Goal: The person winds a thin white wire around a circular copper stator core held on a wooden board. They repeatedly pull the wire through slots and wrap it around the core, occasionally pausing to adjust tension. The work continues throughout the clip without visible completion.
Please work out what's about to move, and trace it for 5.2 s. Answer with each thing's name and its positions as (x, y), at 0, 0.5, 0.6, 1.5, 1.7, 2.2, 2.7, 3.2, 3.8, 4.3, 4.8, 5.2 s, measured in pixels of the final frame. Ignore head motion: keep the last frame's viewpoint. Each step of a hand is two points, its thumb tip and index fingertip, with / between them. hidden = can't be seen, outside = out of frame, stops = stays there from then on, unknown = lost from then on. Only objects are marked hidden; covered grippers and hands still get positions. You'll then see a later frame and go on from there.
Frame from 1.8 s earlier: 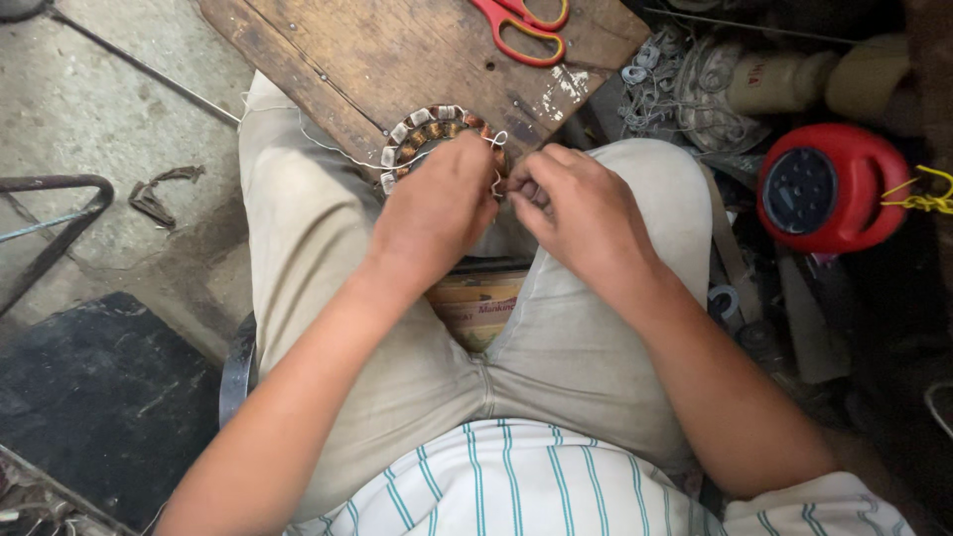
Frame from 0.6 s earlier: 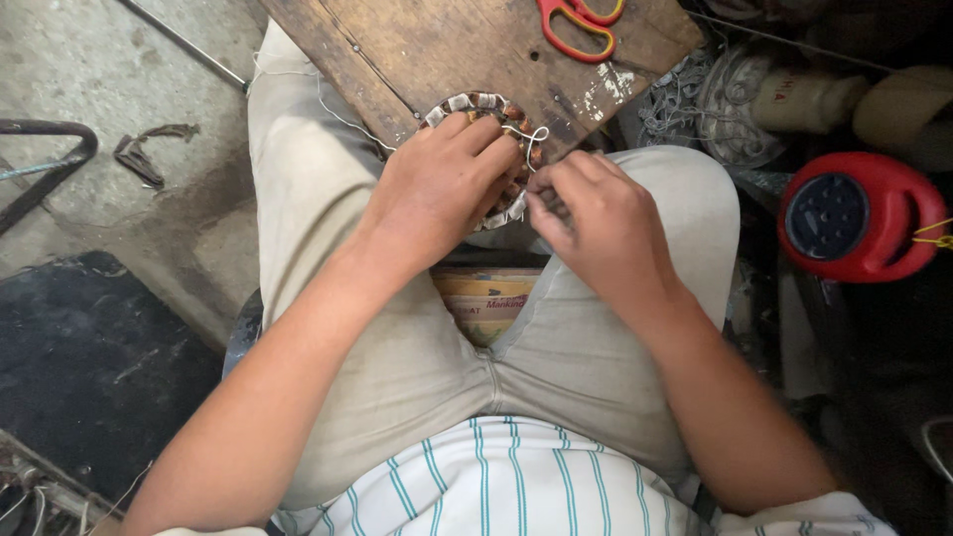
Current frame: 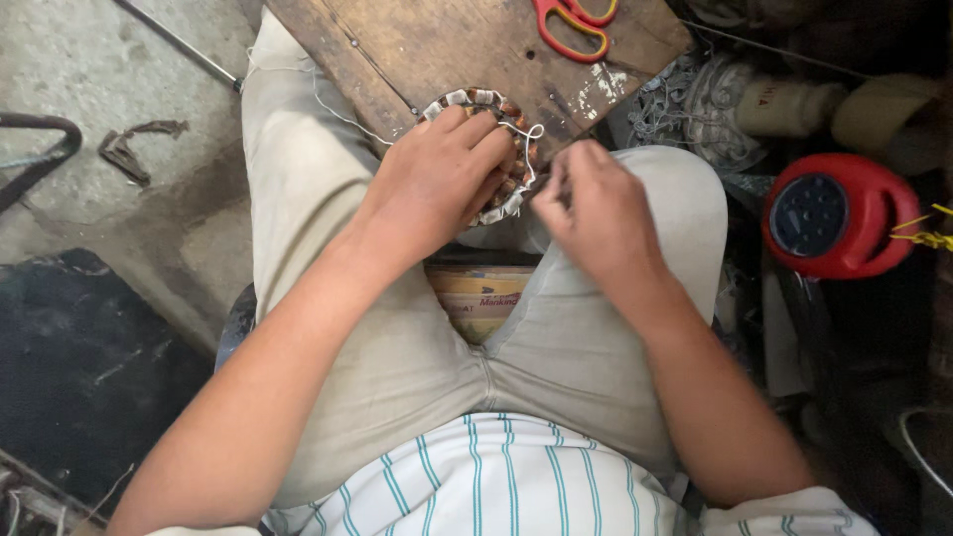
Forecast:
left hand: (497, 177)/(496, 161) (499, 184)/(502, 158) (499, 184)/(503, 156) (498, 183)/(502, 159) (501, 181)/(502, 158) (498, 181)/(501, 157) (497, 184)/(497, 159) (501, 181)/(499, 159) (518, 196)/(516, 172) (519, 195)/(520, 167) (517, 192)/(517, 143) (517, 191)/(520, 144)
right hand: (546, 186)/(562, 174) (525, 200)/(542, 164) (525, 198)/(540, 161) (528, 207)/(524, 187) (527, 196)/(531, 180) (544, 184)/(542, 152) (539, 194)/(541, 178) (552, 204)/(551, 197) (555, 214)/(558, 194) (532, 201)/(543, 175) (541, 200)/(550, 161) (534, 196)/(540, 165)

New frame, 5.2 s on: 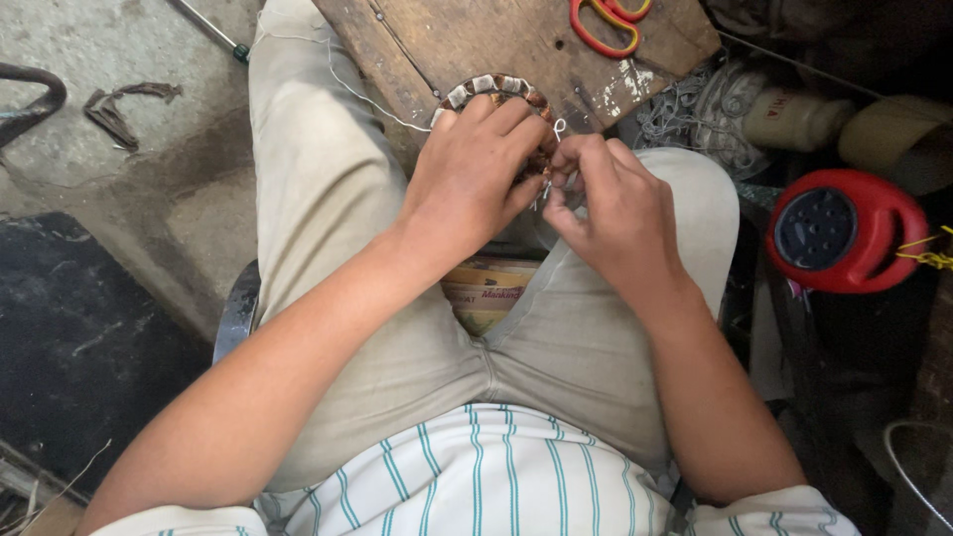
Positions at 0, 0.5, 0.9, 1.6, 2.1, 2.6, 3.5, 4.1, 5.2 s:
right hand: (552, 189)/(563, 157) (545, 192)/(558, 153) (576, 180)/(591, 141) (558, 182)/(569, 173) (569, 182)/(584, 158) (551, 193)/(564, 149) (548, 188)/(563, 137) (543, 195)/(551, 141) (553, 182)/(564, 174)

